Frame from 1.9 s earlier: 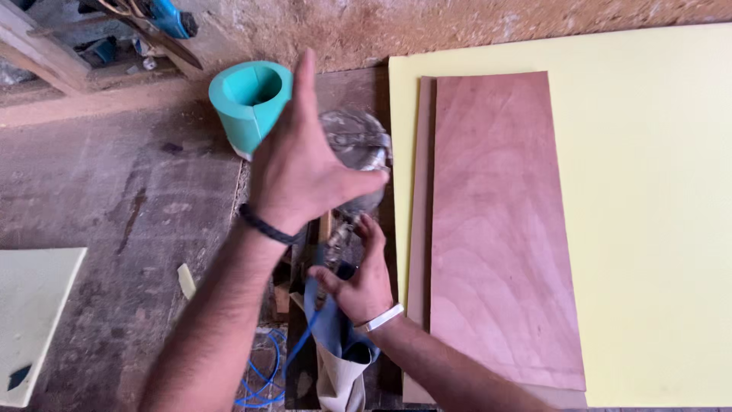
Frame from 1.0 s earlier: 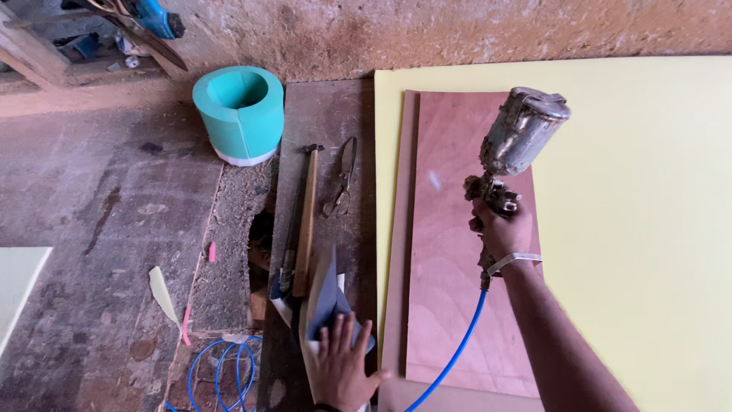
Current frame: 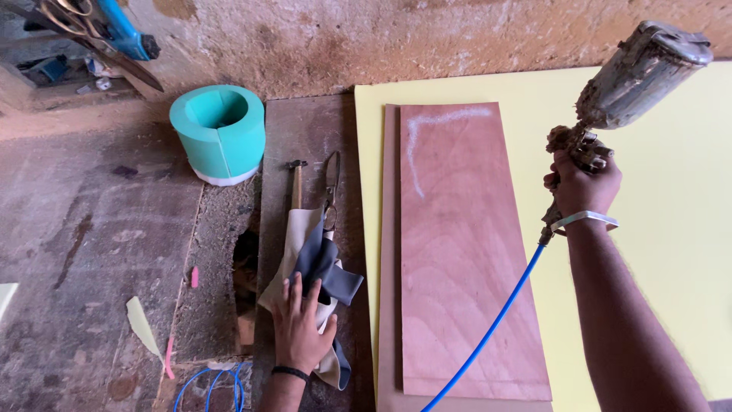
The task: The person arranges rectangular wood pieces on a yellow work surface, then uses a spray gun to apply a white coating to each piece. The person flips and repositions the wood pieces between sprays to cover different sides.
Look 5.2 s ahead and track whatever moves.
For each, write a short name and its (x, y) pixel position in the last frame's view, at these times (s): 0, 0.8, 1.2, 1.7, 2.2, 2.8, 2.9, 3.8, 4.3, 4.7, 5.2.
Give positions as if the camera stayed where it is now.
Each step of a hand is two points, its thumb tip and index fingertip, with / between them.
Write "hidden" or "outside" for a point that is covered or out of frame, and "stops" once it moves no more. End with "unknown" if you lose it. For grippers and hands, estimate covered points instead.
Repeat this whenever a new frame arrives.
metal spray gun with blue hose: (600, 126) (600, 343) (565, 388) (517, 293) (614, 253) (545, 324) (573, 295) (601, 312) (560, 269) (413, 280) (250, 243)
cream and dark blue cloth: (311, 280) (312, 296) stops
left hand: (333, 317)/(318, 279) (391, 368)/(378, 330) (407, 396)/(394, 359) (394, 383)/(390, 357) (398, 390)/(398, 364) (399, 390)/(397, 366) (398, 390)/(398, 365) (404, 392)/(403, 368) (403, 393)/(402, 371) (405, 374)/(404, 345) (252, 299)/(258, 288)
right hand: (560, 149)/(569, 147) (570, 373)/(577, 360) outside (490, 330)/(497, 304) (573, 287)/(588, 263) (527, 367)/(541, 339) (544, 336)/(560, 307) (572, 352)/(586, 324) (529, 302)/(535, 280) (378, 334)/(410, 291) (356, 340)/(359, 321)

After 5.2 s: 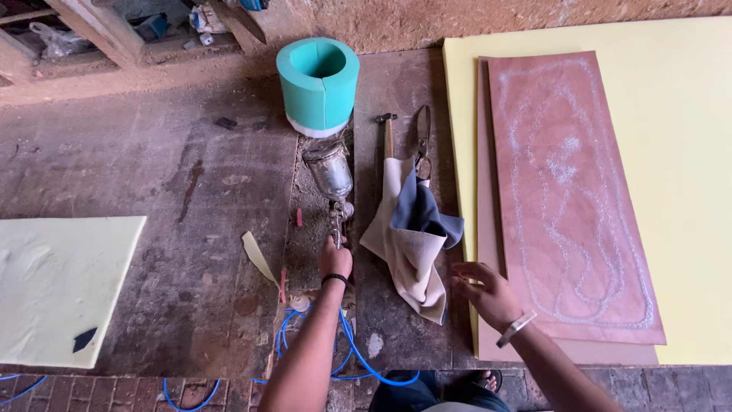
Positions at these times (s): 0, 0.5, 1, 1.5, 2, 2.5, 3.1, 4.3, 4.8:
metal spray gun with blue hose: (335, 195) (339, 209) (337, 211) (433, 212) (417, 227) (443, 231) (458, 220) (446, 219) (446, 221)
cream and dark blue cloth: (412, 238) (412, 238) (412, 238) (412, 238) (412, 238) (412, 238) (418, 259) (417, 285) (413, 278)
left hand: (337, 247)/(341, 238) (340, 254)/(336, 250) (348, 260)/(337, 252) (433, 274)/(430, 263) (419, 283)/(406, 268) (444, 304)/(431, 281) (424, 196)/(425, 187) (402, 285)/(383, 252) (348, 170)/(331, 140)
right hand: (454, 282)/(453, 267) (491, 299)/(491, 291) (517, 327)/(516, 318) (508, 329)/(505, 321) (542, 338)/(541, 330) (436, 287)/(461, 254) (450, 267)/(465, 246) (439, 261)/(459, 241) (438, 264)/(458, 245)

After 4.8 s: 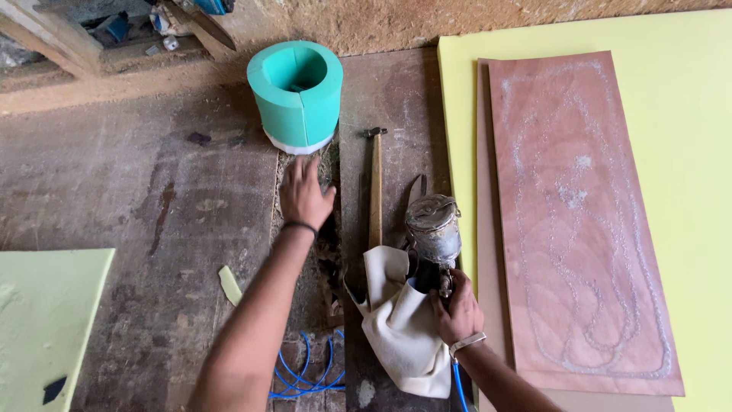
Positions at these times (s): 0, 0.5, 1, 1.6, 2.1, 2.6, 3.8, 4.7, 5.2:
metal spray gun with blue hose: (440, 254) (439, 245) (429, 235) stops
teal foam cylinder: (296, 96) (284, 117) (337, 188) stops
plywood panel with ZEZ print: (574, 215) (574, 215) (574, 215) (574, 215) (555, 211) (594, 212) (700, 207) (667, 217) (682, 217)
left hand: (334, 189)/(313, 157) (298, 153)/(285, 139) (361, 231)/(349, 211) (407, 279)/(394, 251) (502, 346)/(479, 300) (540, 287)/(533, 280) (633, 349)/(614, 318) (607, 377)/(581, 327) (615, 384)/(600, 329)
right hand: (434, 292)/(455, 271) (432, 285)/(452, 263) (422, 275)/(444, 252) (469, 307)/(493, 289) (647, 355)/(650, 348) (670, 328)/(675, 308) outside (725, 237)/(717, 235) outside/(730, 234)

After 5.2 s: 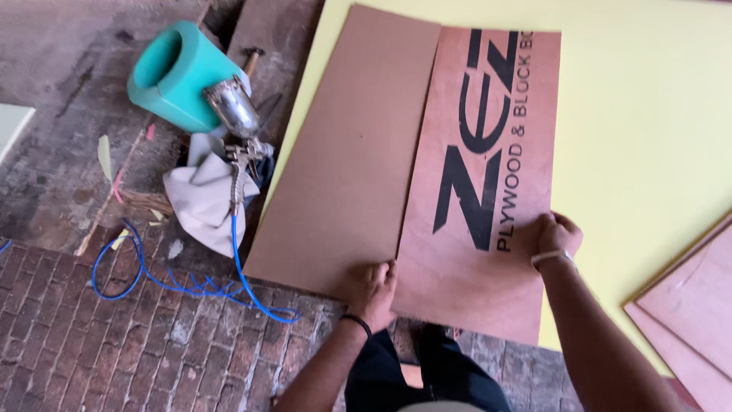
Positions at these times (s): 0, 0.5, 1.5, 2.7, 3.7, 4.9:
tapered plywood panel with OK stamp: (694, 300) (694, 300) (694, 300) (694, 300) outside outside
left hand: (394, 306)/(394, 259) (391, 316)/(394, 266) (435, 250)/(434, 188) (422, 267)/(425, 204) (665, 362)/(657, 344) (574, 321)/(571, 337)
right hand: (548, 212)/(546, 211) (538, 220)/(539, 213) (529, 232)/(540, 208) (691, 355)/(717, 355) outside outside

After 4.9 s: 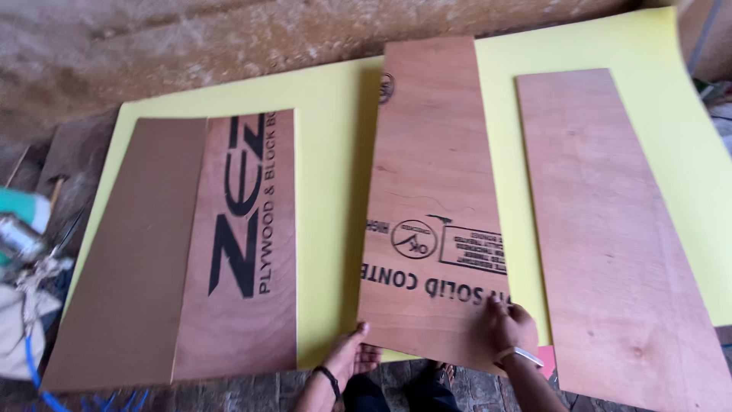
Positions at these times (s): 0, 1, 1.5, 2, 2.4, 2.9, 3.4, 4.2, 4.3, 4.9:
tapered plywood panel with OK stamp: (432, 200) (350, 212) (353, 213) (346, 212) (436, 188) (472, 193) (455, 207) (458, 215) (455, 215) (546, 201)
tapered plywood panel with Quality logo: (606, 235) (606, 235) (606, 235) (606, 235) (606, 235) (606, 235) (606, 235) (597, 250) (610, 253) (728, 212)
left hand: (366, 325)/(375, 340) (315, 352)/(323, 357) (317, 350)/(321, 352) (323, 339)/(317, 339) (470, 373)/(469, 323) (416, 347)/(404, 320) (412, 307)/(399, 309) (380, 295)/(375, 303) (374, 298)/(365, 317) (453, 279)/(445, 272)
right hand: (495, 296)/(500, 308) (420, 289)/(434, 295) (426, 289)/(439, 295) (423, 284)/(434, 288) (527, 257)/(495, 257) (570, 272)/(558, 275) (555, 302)/(542, 293) (670, 396)/(663, 384) (698, 402)/(686, 390) outside

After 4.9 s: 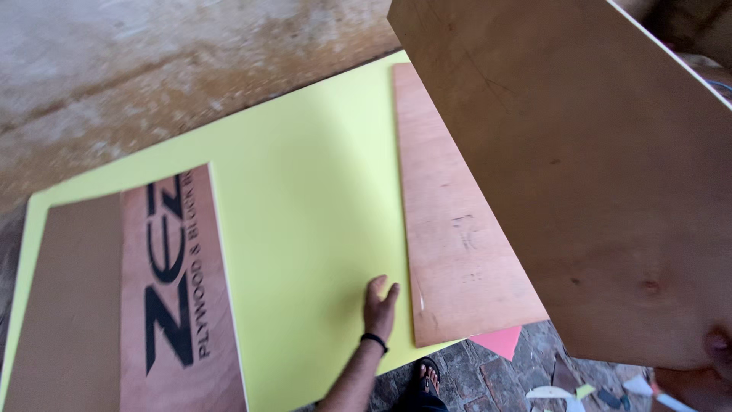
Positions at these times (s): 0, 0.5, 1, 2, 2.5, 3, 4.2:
metal spray gun with blue hose: outside outside outside outside outside outside (74, 315)
tapered plywood panel with Quality logo: (583, 172) (319, 236) (324, 232) (302, 243) (260, 253) (218, 263) (218, 263)
left hand: (393, 287)/(387, 281) (228, 390)/(239, 383) (327, 368)/(312, 355) (277, 335)/(277, 326) (95, 355)/(79, 352) (30, 400)/(17, 409) (86, 389)/(36, 375)
right hand: (681, 344)/(702, 306) (354, 366)/(323, 339) (372, 375)/(351, 323) (395, 342)/(391, 326) unknown

